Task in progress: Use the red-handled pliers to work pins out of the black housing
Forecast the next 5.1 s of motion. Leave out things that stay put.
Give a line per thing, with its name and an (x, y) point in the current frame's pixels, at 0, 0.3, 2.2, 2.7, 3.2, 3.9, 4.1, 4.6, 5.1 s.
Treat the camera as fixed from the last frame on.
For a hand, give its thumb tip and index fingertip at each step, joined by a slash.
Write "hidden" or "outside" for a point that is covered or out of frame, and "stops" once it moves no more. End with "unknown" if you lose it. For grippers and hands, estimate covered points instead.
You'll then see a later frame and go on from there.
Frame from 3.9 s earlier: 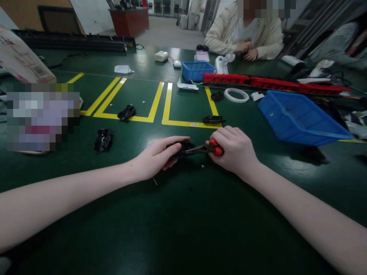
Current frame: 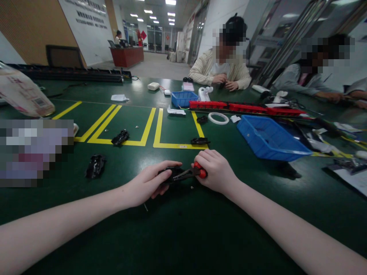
red-handled pliers: (194, 172) (194, 172) (199, 162) (198, 165) (201, 167) (210, 171) (209, 171) (207, 169) (203, 171)
black plastic housing: (171, 175) (172, 174) (170, 182) (170, 182) (170, 182) (170, 182) (170, 182) (170, 182) (167, 183)
right hand: (195, 167)/(196, 167) (195, 167)/(196, 167) (198, 162)/(197, 159) (197, 163)/(196, 161) (202, 165)/(201, 162) (208, 167)/(207, 164) (207, 166)/(206, 163) (208, 167)/(205, 165) (203, 170)/(198, 162)

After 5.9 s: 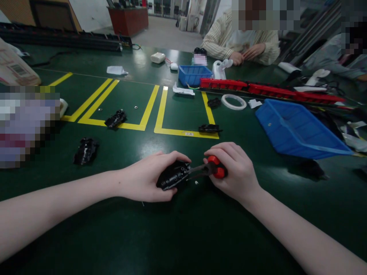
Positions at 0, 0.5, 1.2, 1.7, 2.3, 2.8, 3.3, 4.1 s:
red-handled pliers: (209, 168) (205, 170) (202, 174) (209, 166) (207, 166) (205, 168) stops
left hand: (175, 191)/(190, 164) (180, 199)/(188, 164) (179, 190)/(190, 165) (181, 190)/(191, 163) (183, 192)/(189, 154) (182, 193)/(192, 160) (176, 191)/(190, 164) (176, 191)/(195, 165)
right hand: (209, 163)/(205, 157) (207, 164)/(204, 157) (205, 166)/(201, 160) (209, 160)/(208, 157) (208, 161)/(207, 157) (207, 162)/(208, 165) stops

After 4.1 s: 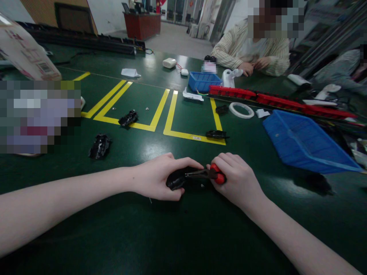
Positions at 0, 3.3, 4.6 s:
right hand: (211, 168)/(213, 171) (217, 169)/(214, 164) (212, 168)/(213, 167)

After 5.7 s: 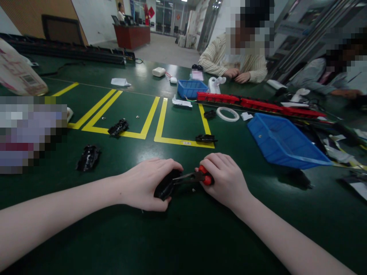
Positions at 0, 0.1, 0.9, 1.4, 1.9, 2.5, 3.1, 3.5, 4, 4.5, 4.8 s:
right hand: (201, 170)/(200, 168) (200, 171)/(201, 169) (199, 172)/(201, 174) (199, 172)/(200, 173) (200, 171)/(201, 174) (199, 172)/(199, 171) (199, 172)/(201, 175) (200, 171)/(202, 175) (200, 173)/(200, 172) (199, 175)/(202, 172) (189, 188)/(201, 170)

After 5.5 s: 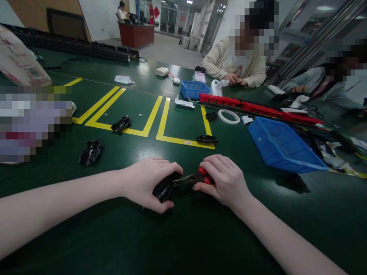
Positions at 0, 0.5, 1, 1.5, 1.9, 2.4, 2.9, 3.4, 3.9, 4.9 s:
right hand: (191, 181)/(200, 170) (199, 173)/(200, 172) (201, 169)/(199, 173) (200, 168)/(199, 173) (202, 168)/(199, 172) (201, 167)/(199, 174) (202, 167)/(200, 173) (203, 166)/(200, 173) (203, 166)/(201, 173) (200, 168)/(199, 174)

